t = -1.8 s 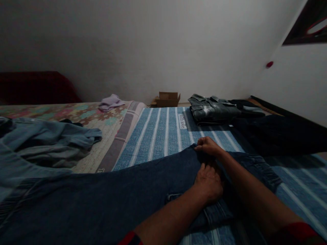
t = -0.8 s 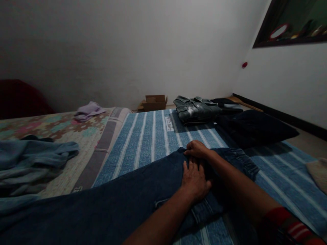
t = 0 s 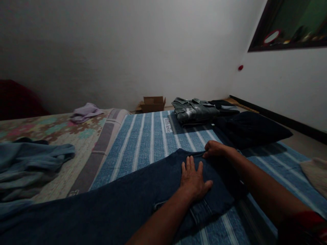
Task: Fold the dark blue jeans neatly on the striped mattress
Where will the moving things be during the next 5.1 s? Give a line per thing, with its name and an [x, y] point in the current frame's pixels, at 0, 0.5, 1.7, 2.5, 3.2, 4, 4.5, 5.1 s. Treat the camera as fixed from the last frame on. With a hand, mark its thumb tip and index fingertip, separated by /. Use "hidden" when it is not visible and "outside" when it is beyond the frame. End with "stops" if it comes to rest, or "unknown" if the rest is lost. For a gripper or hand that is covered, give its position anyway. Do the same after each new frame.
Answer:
right hand: [204, 157]/[209, 157] [208, 156]/[215, 155] [206, 170]/[204, 159] [210, 169]/[209, 159] [214, 172]/[213, 164] [228, 209]/[214, 198] [229, 203]/[223, 207] [219, 182]/[215, 184]

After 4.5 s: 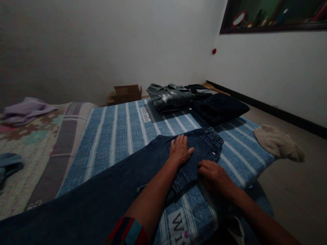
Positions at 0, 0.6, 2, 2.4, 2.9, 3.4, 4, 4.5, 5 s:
dark blue jeans: [131, 180] [130, 180] [130, 180] [130, 180] [146, 174] [152, 172] [136, 189] stops
left hand: [193, 148]/[187, 137] [192, 149]/[188, 140] [184, 151]/[182, 140] [174, 145]/[173, 140] [165, 137]/[164, 140] [167, 137]/[167, 136] [178, 149]/[179, 139] [177, 152]/[175, 141] [167, 157]/[165, 145]
right hand: [204, 173]/[200, 177] [194, 159]/[192, 161] [184, 147]/[183, 141] [182, 149]/[181, 141] [181, 150]/[181, 142] [181, 150]/[181, 141] [182, 150]/[182, 142] [184, 150]/[183, 143] [184, 151]/[184, 144]

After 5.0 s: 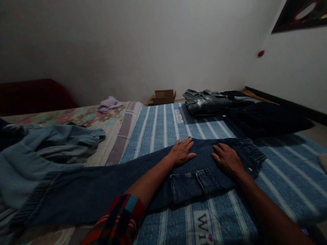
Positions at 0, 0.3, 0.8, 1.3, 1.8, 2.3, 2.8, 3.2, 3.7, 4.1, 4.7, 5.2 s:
dark blue jeans: [167, 174] [167, 174] [167, 174] [167, 174] [167, 174] [167, 174] [167, 174] [159, 174] [163, 178] [166, 178] [163, 181] [160, 181]
left hand: [195, 155]/[194, 143] [196, 158]/[196, 147] [187, 157]/[187, 150] [166, 175]/[161, 163] [164, 176]/[159, 164] [160, 178]/[156, 165] [159, 185]/[157, 172] [159, 187]/[158, 173] [161, 187]/[159, 172] [165, 188]/[159, 174] [158, 184]/[149, 172] [154, 180]/[143, 168]
right hand: [213, 153]/[213, 147] [213, 154]/[214, 148] [215, 158]/[215, 150] [216, 158]/[214, 152] [204, 165]/[203, 157] [167, 203]/[164, 181] [160, 167]/[161, 164] [154, 163]/[155, 158] [154, 159]/[154, 156] [156, 159]/[155, 159] [156, 159]/[156, 160] [154, 158]/[154, 158]

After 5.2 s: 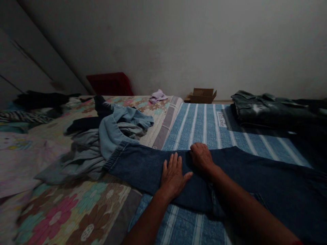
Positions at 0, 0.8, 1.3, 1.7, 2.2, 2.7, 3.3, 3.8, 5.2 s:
left hand: [190, 172]/[180, 158] [178, 171]/[175, 158] [179, 168]/[174, 156] [179, 168]/[174, 157] [179, 169]/[174, 158] [178, 171]/[175, 160] [180, 174]/[177, 161] [146, 161]/[145, 157] unknown
right hand: [192, 152]/[191, 152] [184, 166]/[184, 165] [182, 181]/[183, 167] [182, 180]/[183, 165] [183, 179]/[183, 166] [183, 178]/[184, 166] [185, 179]/[184, 168] [187, 182]/[185, 169] [187, 182]/[185, 171]

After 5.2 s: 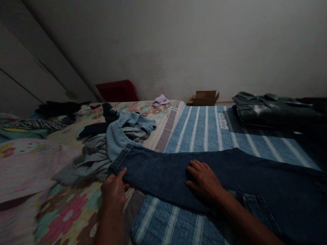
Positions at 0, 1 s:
right hand: [188, 184]/[186, 172] [215, 160]/[218, 168]

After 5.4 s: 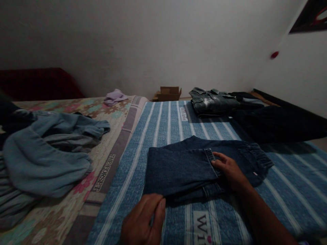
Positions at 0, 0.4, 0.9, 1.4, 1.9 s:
right hand: [211, 161]/[209, 154] [211, 161]/[209, 154] [211, 161]/[210, 154] [211, 160]/[211, 154] [217, 157]/[217, 154]

